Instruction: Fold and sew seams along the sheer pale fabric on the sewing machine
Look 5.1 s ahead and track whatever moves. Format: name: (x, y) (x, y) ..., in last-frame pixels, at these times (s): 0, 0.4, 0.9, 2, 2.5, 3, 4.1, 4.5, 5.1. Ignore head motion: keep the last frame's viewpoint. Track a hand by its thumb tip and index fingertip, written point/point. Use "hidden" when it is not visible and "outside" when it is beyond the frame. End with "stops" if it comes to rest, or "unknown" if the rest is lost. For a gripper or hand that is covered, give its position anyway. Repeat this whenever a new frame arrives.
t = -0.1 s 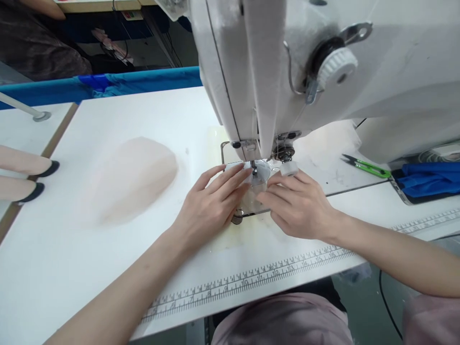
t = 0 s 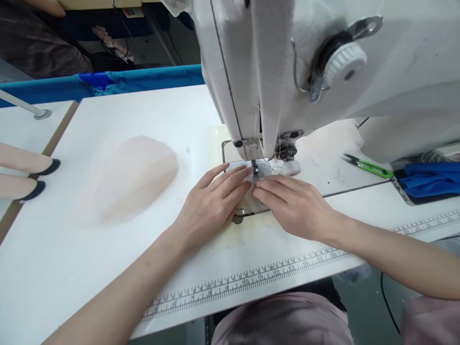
sheer pale fabric piece: (254, 182) (259, 182) (257, 181) (257, 183) (258, 183) (256, 183) (255, 180) (260, 214) (223, 245)
left hand: (238, 193)/(254, 184) (244, 193)/(259, 183) (247, 197)/(262, 183) (245, 203)/(262, 186) (245, 198)/(261, 182) (245, 195)/(255, 179) (243, 187)/(248, 168) (255, 217)/(258, 217) (196, 231)/(188, 231)
right hand: (272, 196)/(258, 195) (275, 184)/(265, 176) (271, 182)/(264, 174) (279, 187)/(263, 192) (279, 184)/(265, 185) (279, 186)/(264, 188) (275, 186)/(263, 177) (275, 231)/(263, 212) (255, 239)/(250, 235)

